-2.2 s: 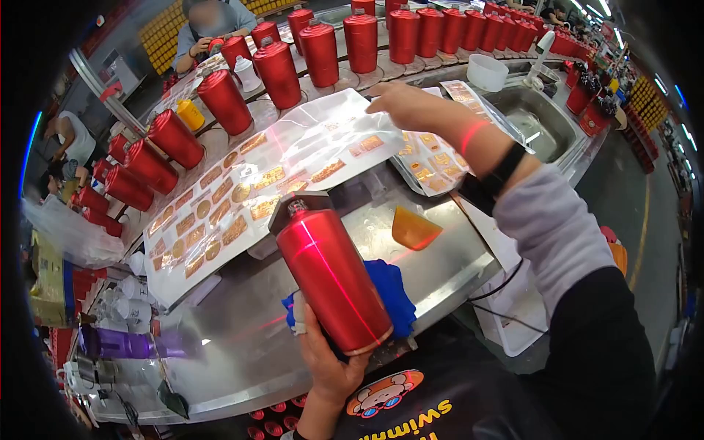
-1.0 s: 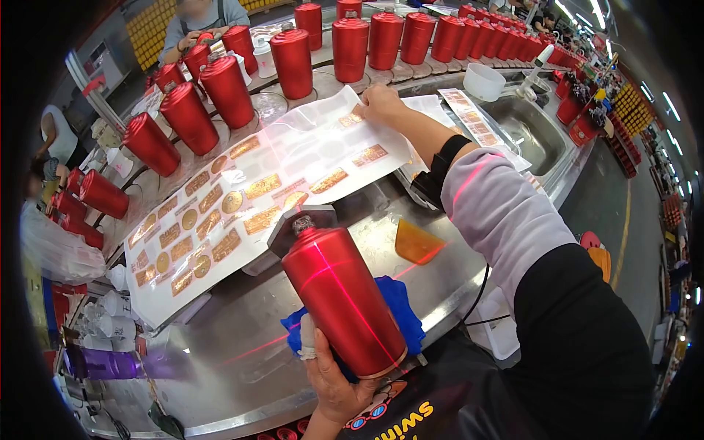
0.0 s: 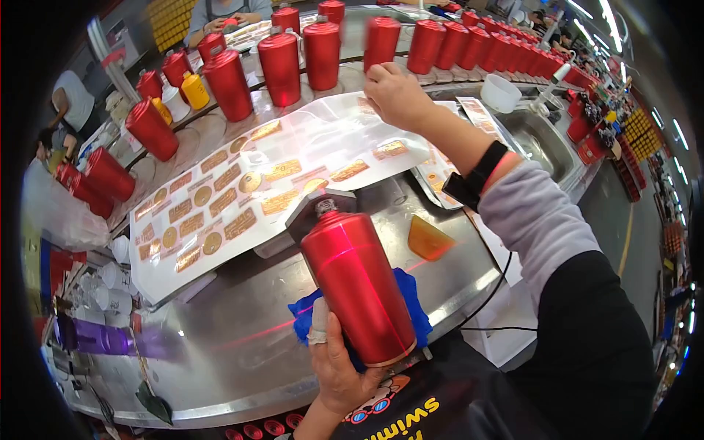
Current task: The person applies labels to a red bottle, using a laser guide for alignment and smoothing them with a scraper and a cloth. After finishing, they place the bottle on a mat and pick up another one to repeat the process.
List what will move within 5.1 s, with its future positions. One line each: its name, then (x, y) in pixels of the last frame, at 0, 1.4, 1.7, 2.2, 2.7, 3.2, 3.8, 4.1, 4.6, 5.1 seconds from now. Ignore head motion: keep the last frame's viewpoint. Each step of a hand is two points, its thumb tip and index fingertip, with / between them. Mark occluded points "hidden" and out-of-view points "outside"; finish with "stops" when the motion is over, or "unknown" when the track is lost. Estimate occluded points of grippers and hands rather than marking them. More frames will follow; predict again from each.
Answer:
red bottle: (357, 286) (374, 314) (377, 315) (378, 312) (401, 329) (401, 329) (401, 329) (401, 329) (394, 286) (372, 278)
gold square-seal label: (367, 107) (384, 221) (388, 230) (390, 238) (395, 251) (382, 273) (378, 282) (375, 282) (411, 178) (428, 127)
right hand: (370, 100)/(371, 97) (419, 242)/(426, 228) (428, 256)/(435, 241) (432, 263)/(436, 249) (442, 276)/(450, 261) (433, 302)/(440, 287) (419, 313)/(420, 299) (418, 310)/(417, 294) (465, 160)/(464, 155) (431, 118)/(436, 116)

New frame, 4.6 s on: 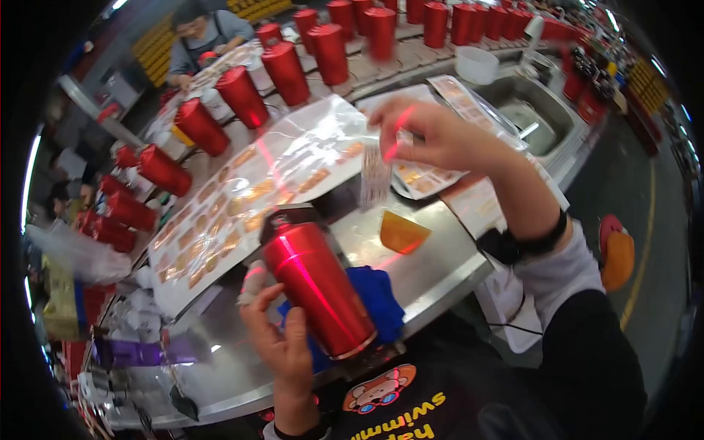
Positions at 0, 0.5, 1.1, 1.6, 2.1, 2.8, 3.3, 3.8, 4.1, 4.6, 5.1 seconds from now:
red bottle: (319, 288) (320, 280) (307, 300) (304, 297) (302, 296) (303, 295) (300, 298) (300, 297) (298, 300) (301, 296) (307, 299)
gold square-seal label: (374, 176) (407, 114) (308, 284) (308, 289) (309, 283) stops
left hand: (296, 307)/(277, 286) (291, 308)/(275, 281) (273, 296)/(270, 263) (293, 277)/(265, 249) (303, 281)/(264, 251) (297, 282)/(265, 250) (293, 273)/(265, 244) (268, 269)/(268, 242) (273, 274)/(266, 244) (282, 273)/(267, 242) (293, 274)/(269, 243)
right hand: (389, 155)/(391, 149) (403, 107)/(408, 104) (310, 265)/(315, 252) (309, 265)/(320, 251) (309, 269)/(321, 248) (314, 277)/(325, 248) (316, 282)/(325, 247) (320, 272)/(327, 245) (321, 269)/(327, 245) (321, 277)/(328, 247) (319, 283)/(327, 246)

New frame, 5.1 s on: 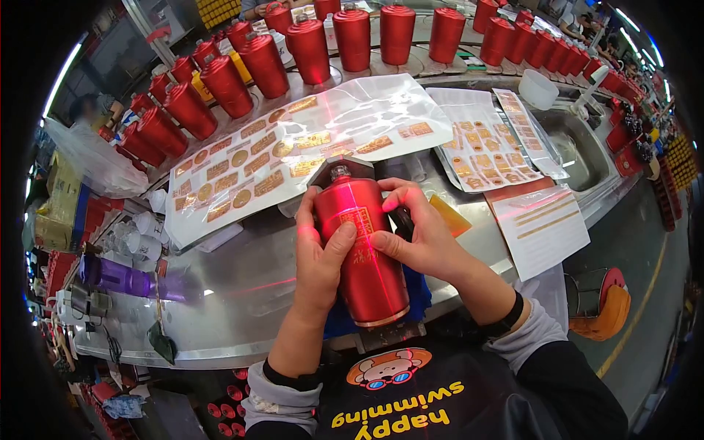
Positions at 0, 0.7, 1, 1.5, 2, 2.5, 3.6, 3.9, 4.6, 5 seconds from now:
dark green scraper: (401, 221) (409, 291) (404, 291) (403, 291) (404, 293) (352, 231) (358, 282) (381, 252) (436, 211) (448, 234)
gold square-seal label: (357, 234) (357, 227) (356, 227) (357, 229) (357, 231) hidden (362, 227) (363, 225) (368, 228) (372, 230)
left hand: (349, 223)/(321, 189) (365, 239)/(313, 196) (366, 238)/(312, 196) (363, 237)/(314, 194) (348, 233)/(317, 193) (338, 258)/(314, 211) (388, 318)/(329, 267) (389, 317)/(331, 264) (382, 282)/(369, 212) (363, 284)/(361, 244)
right hand: (371, 240)/(386, 206) (409, 275)/(399, 246) (404, 273)/(396, 254) (405, 275)/(400, 255) (405, 276)/(399, 256) (354, 222)/(356, 205) (384, 289)/(383, 283) (374, 243)/(372, 224) (428, 209)/(430, 199) (447, 236)/(446, 220)

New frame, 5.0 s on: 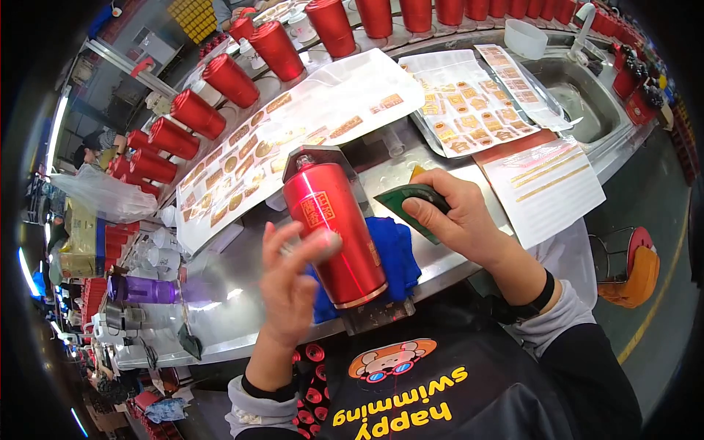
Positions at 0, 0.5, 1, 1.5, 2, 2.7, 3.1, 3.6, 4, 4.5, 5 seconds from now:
red bottle: (336, 233) (330, 242) (229, 395) (217, 399) (235, 384) (247, 383) (247, 383) (247, 383) hidden hidden hidden
red bottle: hidden hidden hidden hidden hidden hidden hidden hidden (134, 180) (239, 74) (196, 117)
dark green scraper: (410, 207) (333, 277) (276, 327) (241, 357) (234, 347) (232, 346) (231, 346) hidden hidden hidden (224, 33)
gold square-seal label: (320, 214) (321, 226) (251, 416) hidden hidden hidden hidden hidden hidden hidden hidden
left hand: (313, 268)/(316, 230) (285, 169)/(308, 168) (149, 412)/(142, 377) (206, 401)/(205, 405) (230, 386)/(231, 391) (253, 381)/(250, 385) (264, 381)/(263, 382) (258, 376)/(249, 378) (228, 380)/(219, 375) (200, 353)/(196, 345) (183, 281)/(181, 242)
right hand: (408, 209)/(407, 192) (379, 296)/(362, 248) (314, 375)/(267, 370) (265, 365)/(236, 369) (251, 354)/(228, 353) (252, 352)/(231, 350) (252, 351)/(225, 352) (239, 362)/(223, 355) (183, 249)/(161, 246) (231, 48)/(239, 37) (177, 43)/(186, 42)

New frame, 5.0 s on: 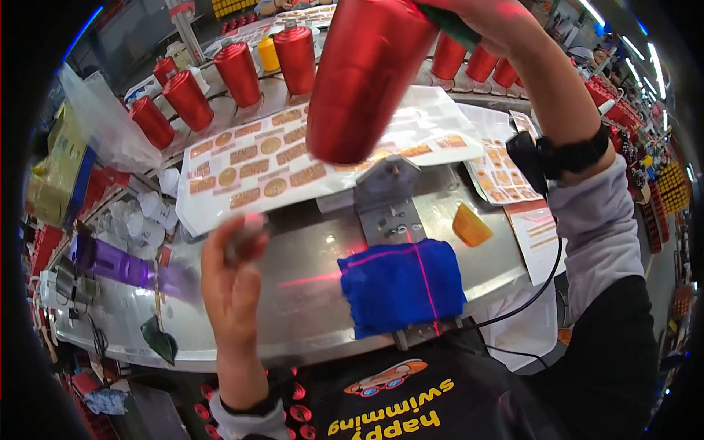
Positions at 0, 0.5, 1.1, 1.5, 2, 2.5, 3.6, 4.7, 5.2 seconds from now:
red bottle: (365, 71) (435, 264) (453, 238) (451, 231) (434, 235) (435, 237) (434, 245) stops
dark green scraper: (450, 24) (448, 222) hidden hidden hidden hidden hidden hidden hidden
gold two-character label: hidden hidden hidden hidden (455, 109) (464, 102) (504, 163) (490, 192) (421, 232)
left hand: (248, 270)/(234, 214) (404, 214)/(417, 208) (396, 209)/(402, 201) (383, 210)/(399, 205) (364, 219)/(381, 212) (366, 219)/(384, 211) (388, 214)/(398, 204) (400, 219)/(384, 193) unknown
right hand: outside (424, 186)/(408, 183) (489, 144)/(472, 138) (504, 142)/(486, 139) (455, 114)/(457, 105) (467, 96)/(468, 93) (515, 135)/(519, 126) (504, 174)/(502, 161) (422, 203)/(424, 186)

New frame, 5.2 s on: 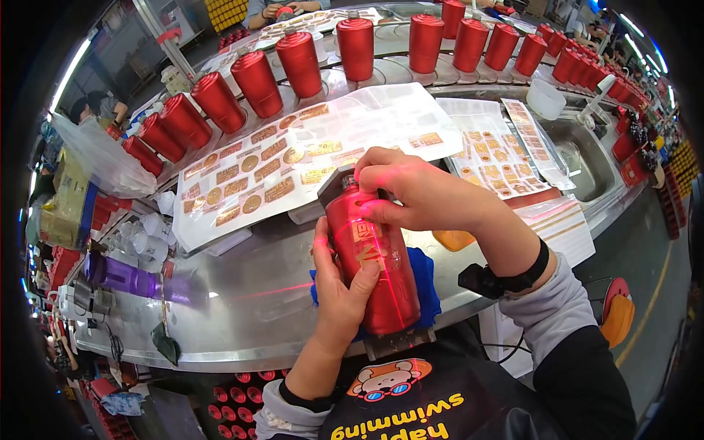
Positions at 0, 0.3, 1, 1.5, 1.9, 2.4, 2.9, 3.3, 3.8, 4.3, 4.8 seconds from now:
dark green scraper: hidden hidden hidden hidden (424, 238) (416, 234) (414, 232) (413, 231) (416, 231) (373, 193) (422, 182)
right hand: (367, 214)/(370, 196) (362, 215)/(366, 199) (364, 216)/(366, 198) (363, 210)/(365, 193) (402, 273)/(392, 233) (393, 274)/(380, 228) (390, 273)/(377, 229) (390, 272)/(377, 227) (391, 275)/(382, 222) (380, 204)/(374, 184) (419, 180)/(421, 164)

